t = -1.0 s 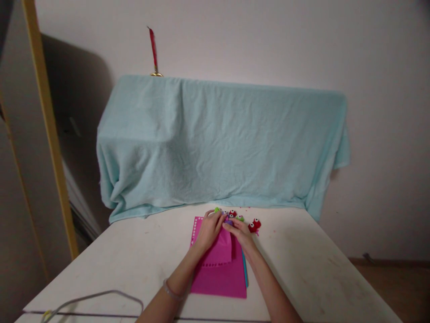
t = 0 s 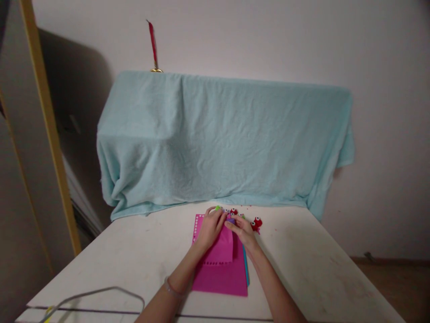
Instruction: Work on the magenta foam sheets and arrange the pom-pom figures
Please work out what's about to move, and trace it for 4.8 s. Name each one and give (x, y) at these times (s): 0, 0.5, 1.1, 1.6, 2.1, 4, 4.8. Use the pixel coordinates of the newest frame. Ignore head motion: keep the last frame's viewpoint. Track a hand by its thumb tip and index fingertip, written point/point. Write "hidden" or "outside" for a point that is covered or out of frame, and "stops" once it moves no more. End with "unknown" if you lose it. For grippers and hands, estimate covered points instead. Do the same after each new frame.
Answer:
left hand: (226, 215)/(226, 221) (225, 215)/(226, 219) (226, 216)/(226, 220) (224, 215)/(224, 218) (223, 214)/(223, 218) (224, 221)/(225, 214) (222, 227)/(225, 215)
right hand: (226, 223)/(227, 219) (229, 218)/(227, 216) (237, 213)/(235, 215) stops

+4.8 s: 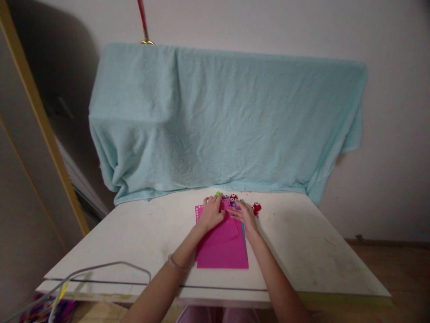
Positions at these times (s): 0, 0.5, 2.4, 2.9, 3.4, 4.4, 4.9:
left hand: (222, 211)/(225, 200) (222, 209)/(225, 199) (222, 199)/(222, 204) (222, 199)/(222, 204) (221, 200)/(224, 198) (213, 201)/(220, 192) (218, 197)/(222, 194)

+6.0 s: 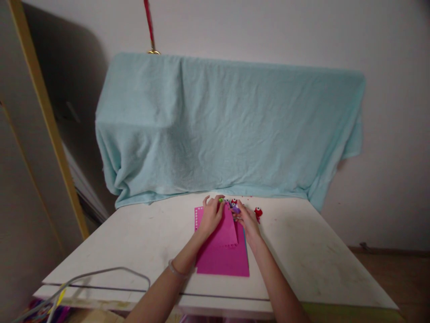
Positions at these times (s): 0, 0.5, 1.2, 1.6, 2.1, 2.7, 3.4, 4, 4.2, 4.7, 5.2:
small purple craft punch: (236, 210) (235, 211) (234, 211) (233, 212) (231, 213) stops
right hand: (239, 202)/(234, 206) (237, 203)/(233, 206) (235, 204)/(231, 207) (234, 205)/(230, 207) (231, 207)/(228, 208) (226, 214)/(226, 211) stops

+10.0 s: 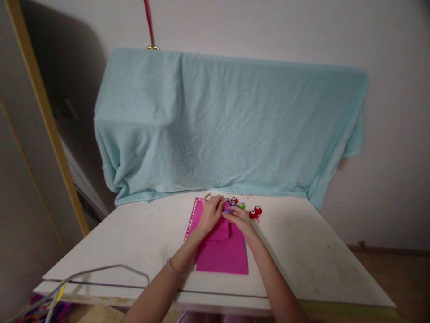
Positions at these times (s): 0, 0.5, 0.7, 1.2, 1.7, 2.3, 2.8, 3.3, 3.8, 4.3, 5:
small purple craft punch: (228, 211) (229, 211) (229, 211) (231, 210) (233, 207) (235, 207) (239, 206) stops
right hand: (224, 214)/(224, 210) (224, 213)/(224, 209) (224, 213)/(224, 208) (226, 212)/(226, 209) (229, 206)/(228, 204) (236, 201)/(233, 203) (241, 199)/(235, 205) (245, 199)/(236, 208) (237, 200)/(234, 204) (238, 200)/(234, 203) (241, 200)/(235, 205)

